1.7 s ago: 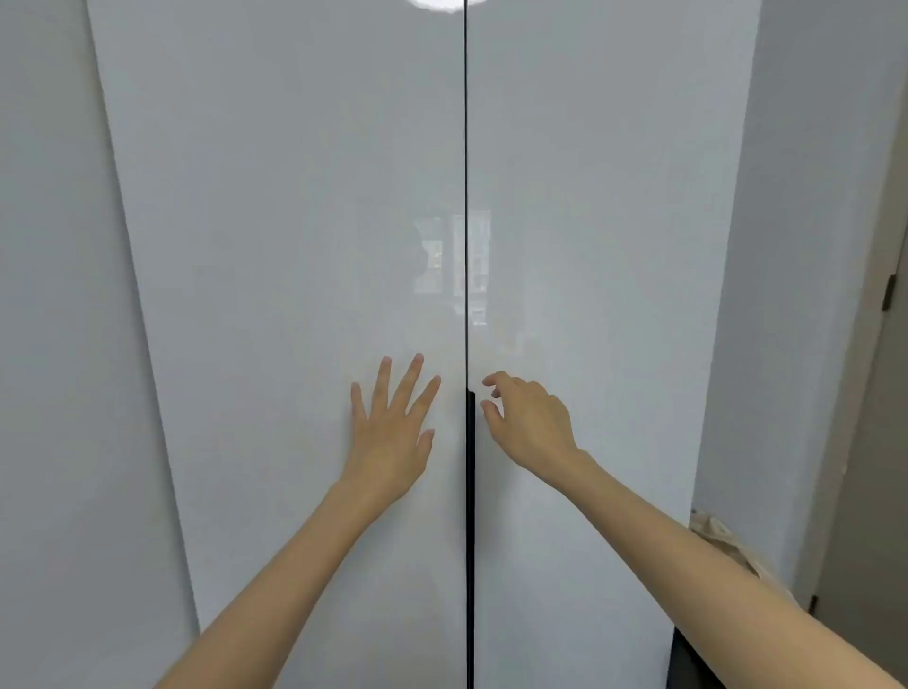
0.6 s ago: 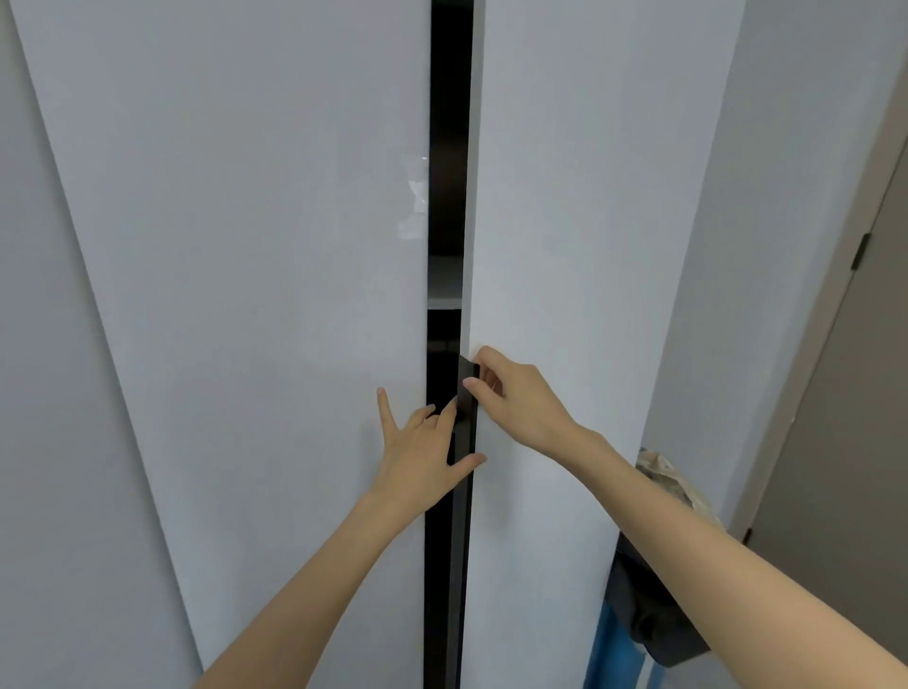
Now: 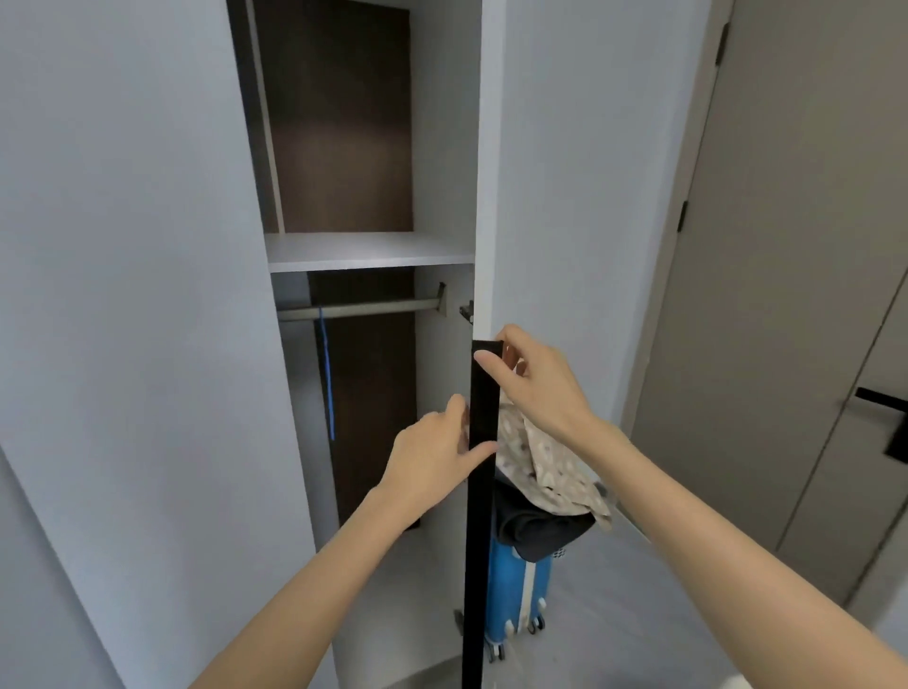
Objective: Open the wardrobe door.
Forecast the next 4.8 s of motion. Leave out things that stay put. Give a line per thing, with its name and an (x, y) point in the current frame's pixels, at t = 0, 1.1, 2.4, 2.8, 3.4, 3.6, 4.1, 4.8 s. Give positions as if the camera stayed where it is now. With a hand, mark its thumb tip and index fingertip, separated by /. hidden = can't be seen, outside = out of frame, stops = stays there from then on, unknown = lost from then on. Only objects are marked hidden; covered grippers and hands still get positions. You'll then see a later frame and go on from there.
white wardrobe door with black handle: (487, 298) (441, 417) stops
plain white wardrobe door: (142, 327) (142, 327) (148, 299) (166, 316) (95, 378) (48, 395) outside outside
left hand: (498, 439)/(465, 414) (467, 418)/(456, 388) (263, 380)/(208, 332) (281, 392)/(200, 351) (199, 464)/(135, 420) (135, 488)/(60, 447) outside outside
right hand: (478, 351)/(496, 363) (554, 372)/(556, 371) (264, 310)/(273, 308) (257, 326)/(267, 329) (157, 384)/(169, 379) (78, 414)/(98, 405) outside outside

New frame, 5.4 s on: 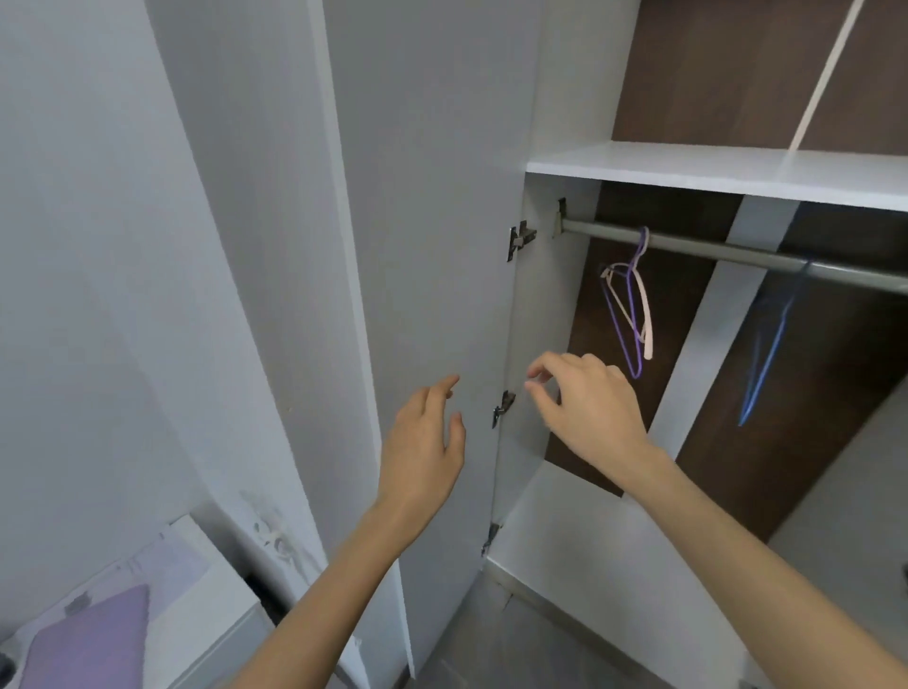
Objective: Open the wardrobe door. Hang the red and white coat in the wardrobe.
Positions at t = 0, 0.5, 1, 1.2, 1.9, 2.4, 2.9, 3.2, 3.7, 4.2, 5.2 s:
left hand: (456, 411)/(455, 371) (621, 483)/(631, 447) outside outside unknown
right hand: (529, 378)/(530, 371) (717, 540)/(717, 526) outside outside unknown

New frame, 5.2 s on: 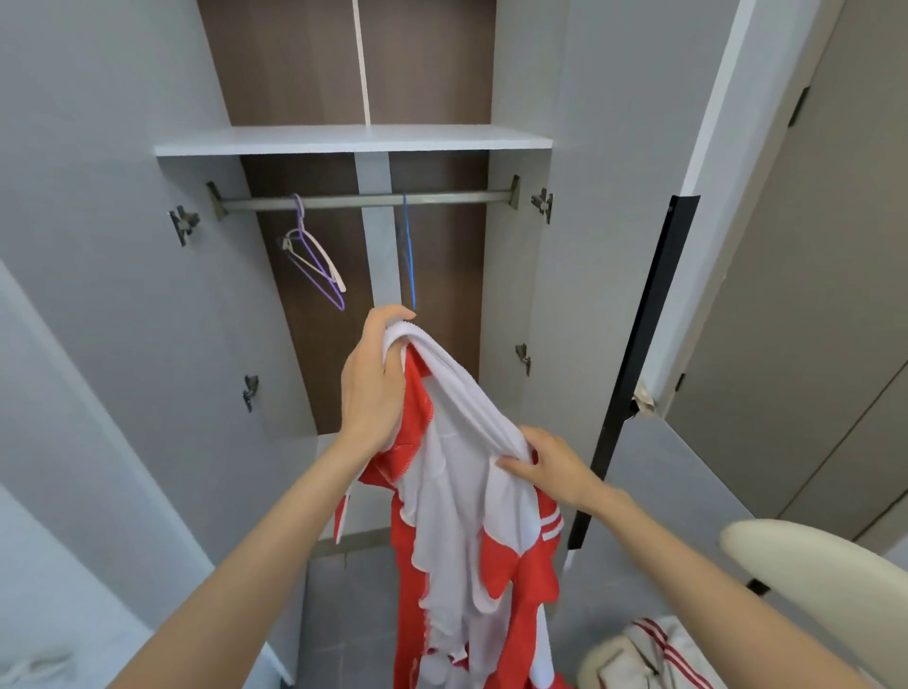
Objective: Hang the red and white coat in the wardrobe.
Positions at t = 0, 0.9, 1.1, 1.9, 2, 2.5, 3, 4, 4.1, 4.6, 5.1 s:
red and white coat: (468, 511) (506, 460) (495, 489) (431, 475) (413, 465) (450, 466) (486, 479) (575, 493) (589, 508) outside outside
left hand: (395, 338)/(412, 315) (451, 431)/(470, 410) (454, 388)/(464, 362) (415, 324)/(398, 280) (379, 331)/(360, 288) (425, 425)/(384, 341) (390, 394)/(412, 387) (574, 371)/(562, 372) (601, 377)/(585, 361) (804, 537)/(759, 556) outside/(907, 644)
right hand: (497, 457)/(496, 450) (477, 305)/(478, 310) (485, 347)/(484, 340) (457, 386)/(454, 393) (467, 360)/(457, 366) (423, 299)/(411, 310) (509, 297)/(493, 300) (690, 316)/(675, 321) (734, 321)/(720, 327) outside outside

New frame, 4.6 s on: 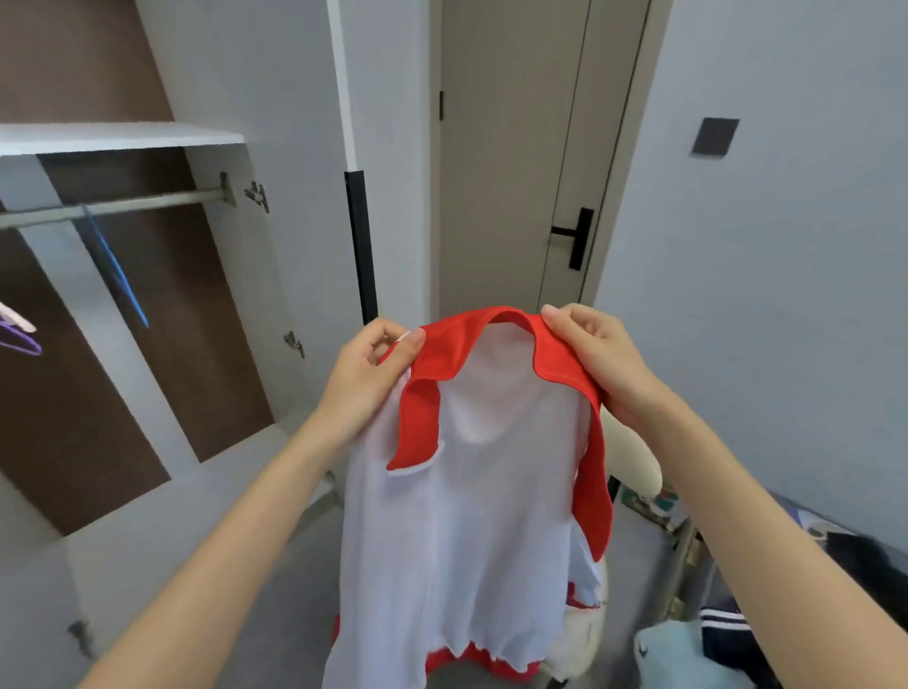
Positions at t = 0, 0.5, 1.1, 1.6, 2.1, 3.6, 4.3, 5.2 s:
red and white coat: (475, 497) (554, 532) (537, 510) (526, 555) (520, 569) (520, 569) (525, 577) (515, 570)
left hand: (422, 331)/(416, 356) (513, 362)/(504, 380) (537, 367)/(533, 375) (520, 435)/(524, 430) (509, 526)/(515, 520) (576, 667)/(577, 637) (569, 666)/(583, 642) (599, 653)/(594, 640)
right hand: (540, 307)/(552, 340) (622, 390)/(617, 363) (591, 383)/(585, 375) (575, 441)/(566, 435) (581, 550)/(573, 545) (597, 671)/(600, 662) (637, 636)/(634, 649) (601, 591)/(595, 600)

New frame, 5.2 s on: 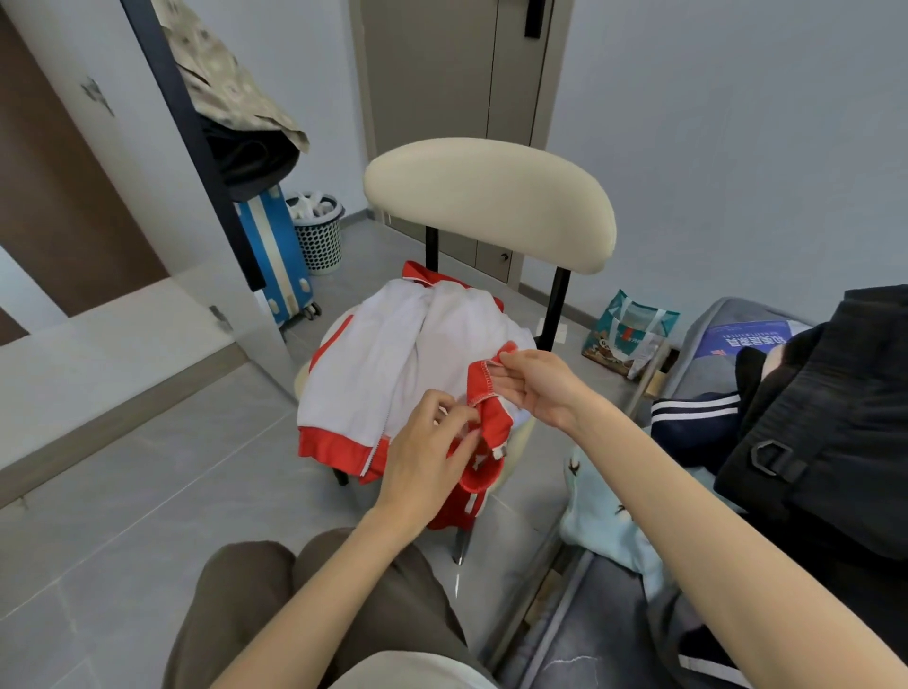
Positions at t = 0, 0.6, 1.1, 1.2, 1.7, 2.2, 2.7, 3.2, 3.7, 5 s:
left hand: (480, 428)/(476, 414) (479, 455)/(484, 419) (448, 422)/(459, 415) (446, 425)/(455, 416) (508, 445)/(501, 450) (389, 453)/(383, 451) (361, 449)/(367, 453) (358, 460)/(359, 455) (370, 477)/(380, 472) (376, 467)/(381, 468)
right hand: (498, 357)/(486, 366) (493, 363)/(479, 371) (508, 375)/(504, 376) (510, 391)/(515, 395) (559, 352)/(561, 358) (425, 367)/(425, 352) (409, 431)/(396, 426) (408, 465)/(394, 466) (390, 472)/(378, 493) (399, 495)/(401, 487)

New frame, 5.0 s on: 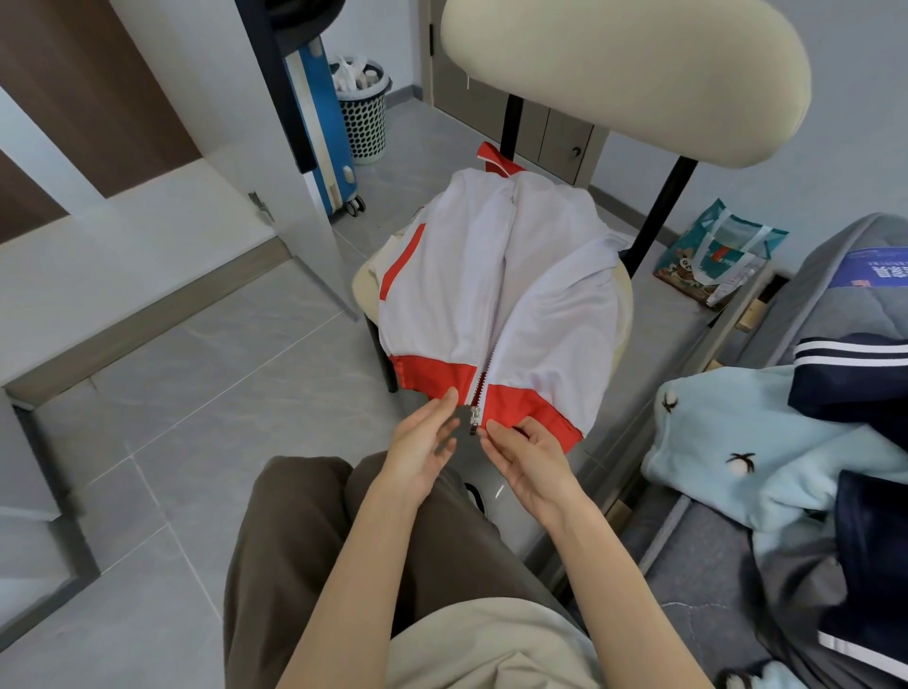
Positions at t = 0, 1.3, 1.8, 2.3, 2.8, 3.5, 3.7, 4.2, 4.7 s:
red and white coat: (497, 298) (498, 301) (497, 303) (497, 303) (499, 305) (498, 295) (495, 290) (496, 293) (478, 307)
left hand: (460, 390)/(461, 390) (466, 399)/(470, 403) (465, 405)/(470, 410) (460, 403)/(468, 407) (457, 407)/(463, 415) (505, 358)/(476, 341) (500, 350)/(474, 338) (482, 349)/(475, 350) (387, 373)/(385, 364)
right hand: (486, 423)/(485, 414) (485, 416)/(491, 414) (477, 418)/(464, 424) (474, 421)/(468, 426) (483, 381)/(478, 387) (506, 329)/(505, 325) (499, 346)/(490, 339) (505, 326)/(499, 329) (505, 257)/(500, 261)

